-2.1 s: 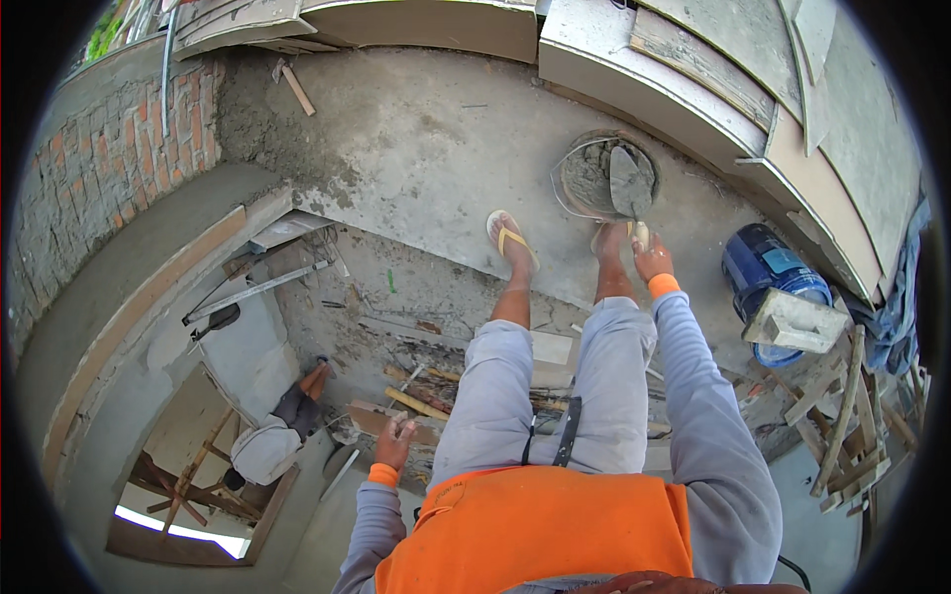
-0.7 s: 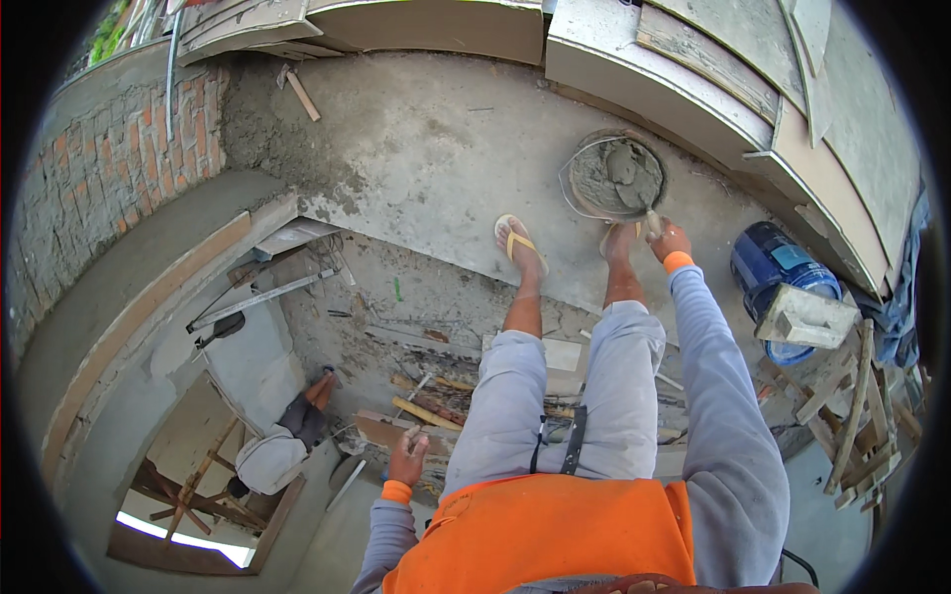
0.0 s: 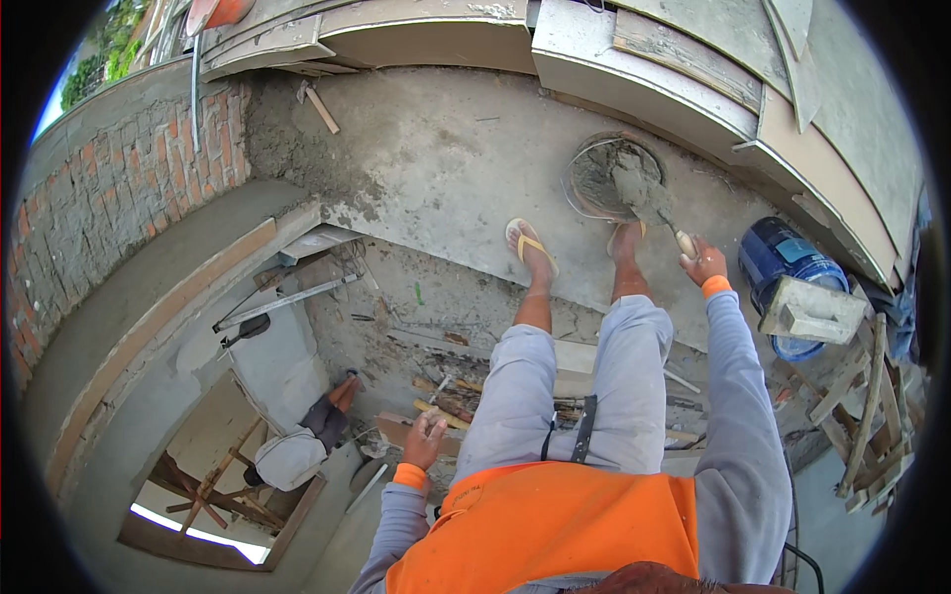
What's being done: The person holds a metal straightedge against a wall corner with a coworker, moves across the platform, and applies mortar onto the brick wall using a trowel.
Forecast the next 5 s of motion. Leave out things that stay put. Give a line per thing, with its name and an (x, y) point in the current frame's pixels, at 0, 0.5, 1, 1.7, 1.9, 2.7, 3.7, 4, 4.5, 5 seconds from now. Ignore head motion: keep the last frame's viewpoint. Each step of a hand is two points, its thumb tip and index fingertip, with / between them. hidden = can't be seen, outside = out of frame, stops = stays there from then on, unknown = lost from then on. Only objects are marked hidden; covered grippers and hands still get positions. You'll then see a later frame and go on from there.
metal trowel with wooden handle: (648, 199) (659, 211) (574, 241) (281, 228) (242, 175) (196, 203) (186, 186) (189, 187) (196, 183) (187, 194)
left hand: (441, 421)/(435, 410) (435, 422)/(427, 406) (412, 403)/(408, 391) (395, 367)/(399, 363) (378, 353)/(385, 350) (354, 332)/(372, 334) (207, 342)/(210, 352) (197, 343)/(201, 353) (197, 344)/(201, 352) (265, 306)/(270, 305)
right hand: (682, 259)/(692, 236) (719, 273)/(730, 248) (661, 310)/(688, 279) (315, 215)/(303, 176) (251, 125)/(244, 100) (180, 162)/(174, 153) (171, 153)/(167, 142) (169, 156)/(165, 144) (181, 162)/(178, 147) (176, 175)/(171, 163)

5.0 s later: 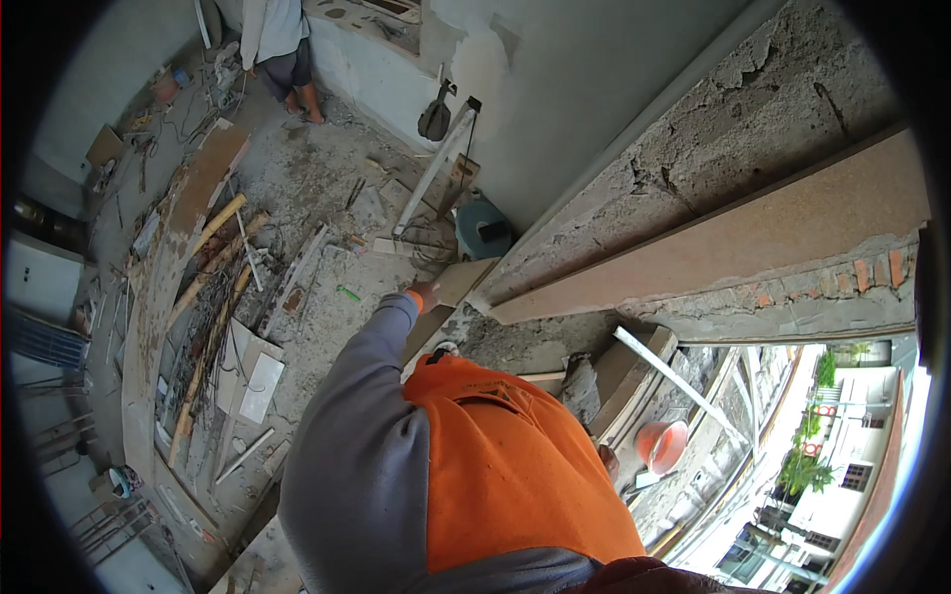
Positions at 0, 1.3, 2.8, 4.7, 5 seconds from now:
metal trowel with wooden handle: (582, 398) (557, 397) (554, 402) (554, 392) (553, 389)
left hand: (438, 302)/(435, 285) (408, 478)/(393, 474) (424, 436)/(404, 428) unknown
right hand: (585, 453)/(595, 455) (597, 430)/(606, 418) (594, 435)/(602, 423) (595, 430)/(604, 416) (595, 428)/(604, 414)

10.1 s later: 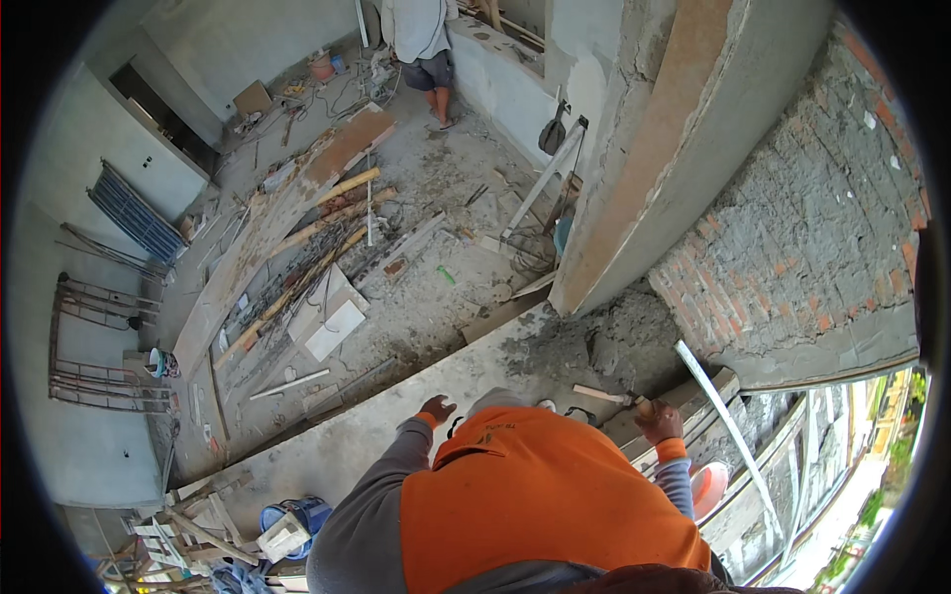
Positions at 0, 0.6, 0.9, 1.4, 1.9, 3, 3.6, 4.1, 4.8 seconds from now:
metal trowel with wooden handle: (612, 364) (640, 387) (672, 395) (644, 384) (620, 363) (635, 349) (644, 360) (707, 352) (777, 263)
left hand: (457, 404)/(446, 397) (450, 408)/(443, 401) (447, 405)/(438, 397) (451, 394)/(444, 386) (435, 409)/(426, 403) (475, 401)/(464, 395) (457, 393)/(448, 384) (478, 409)/(467, 404) (490, 445)/(476, 440)
right hand: (638, 418)/(650, 411) (653, 446)/(666, 442) (673, 456)/(688, 455) (648, 447)/(666, 446) (632, 433)/(650, 428) (656, 411)/(672, 400) (661, 421)/(676, 412) (719, 383)/(728, 365) (788, 294)/(792, 293)

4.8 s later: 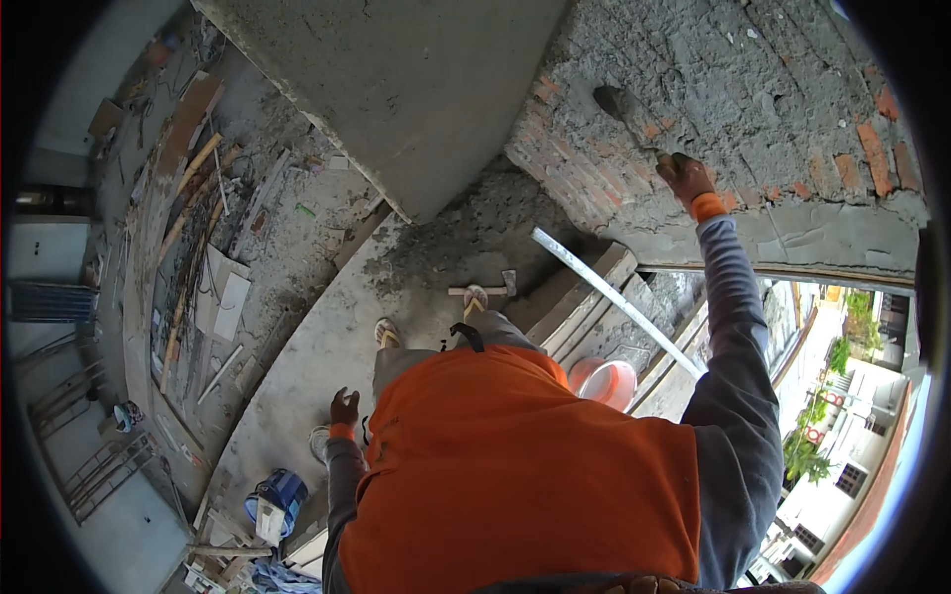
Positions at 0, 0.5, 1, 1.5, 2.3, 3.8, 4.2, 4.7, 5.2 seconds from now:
metal trowel with wooden handle: (639, 128) (610, 167) (598, 166) (641, 141) (659, 138) (675, 142) (658, 131) (641, 120) (669, 146)
left hand: (354, 391)/(345, 387) (372, 378)/(360, 375) (366, 368)/(356, 367) (378, 390)/(369, 388) (379, 386)/(373, 384) (378, 369)/(370, 367) (381, 365)/(370, 363) (388, 360)/(377, 360) (386, 370)/(380, 370)
right hand: (661, 169)/(671, 165) (623, 212)/(639, 202) (612, 221)/(629, 208) (654, 187)/(665, 177) (681, 184)/(685, 171) (692, 193)/(697, 178) (684, 174)/(689, 171) (668, 160)/(677, 156) (693, 192)/(700, 183)

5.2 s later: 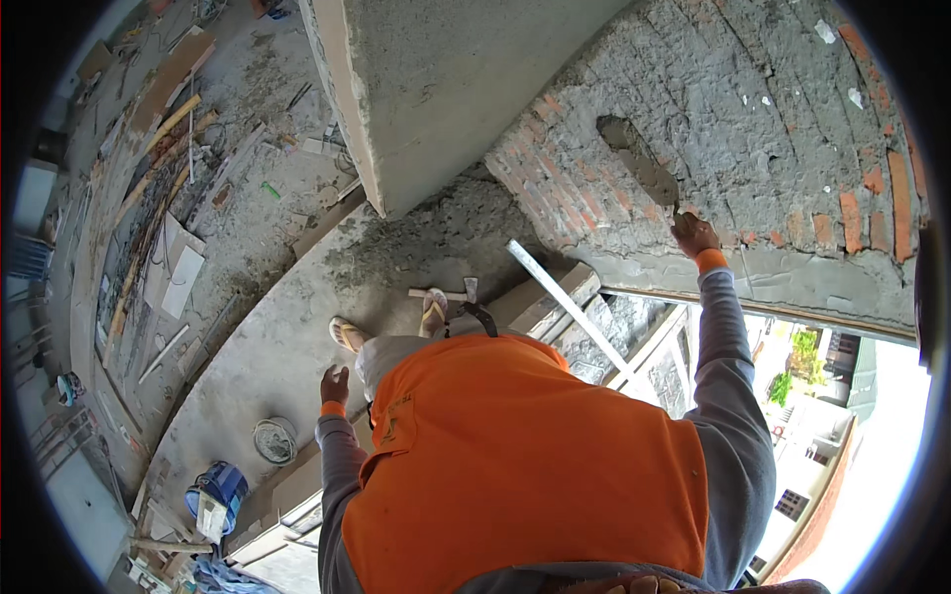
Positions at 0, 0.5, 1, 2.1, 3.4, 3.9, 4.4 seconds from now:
metal trowel with wooden handle: (657, 181) (654, 169) (651, 138) (654, 175) hidden (405, 281) (456, 314)
left hand: (345, 367)/(337, 367) (341, 371)/(329, 367) (348, 372)/(338, 370) (334, 357)/(324, 354) (354, 450)/(352, 453) (243, 383)/(241, 381) (285, 411)/(279, 409)
right hand: (672, 226)/(680, 219) (669, 213)/(674, 202) (669, 191)/(671, 181) (674, 219)/(680, 212) (423, 258)/(420, 250) (430, 315)/(443, 296) (469, 362)/(480, 352)

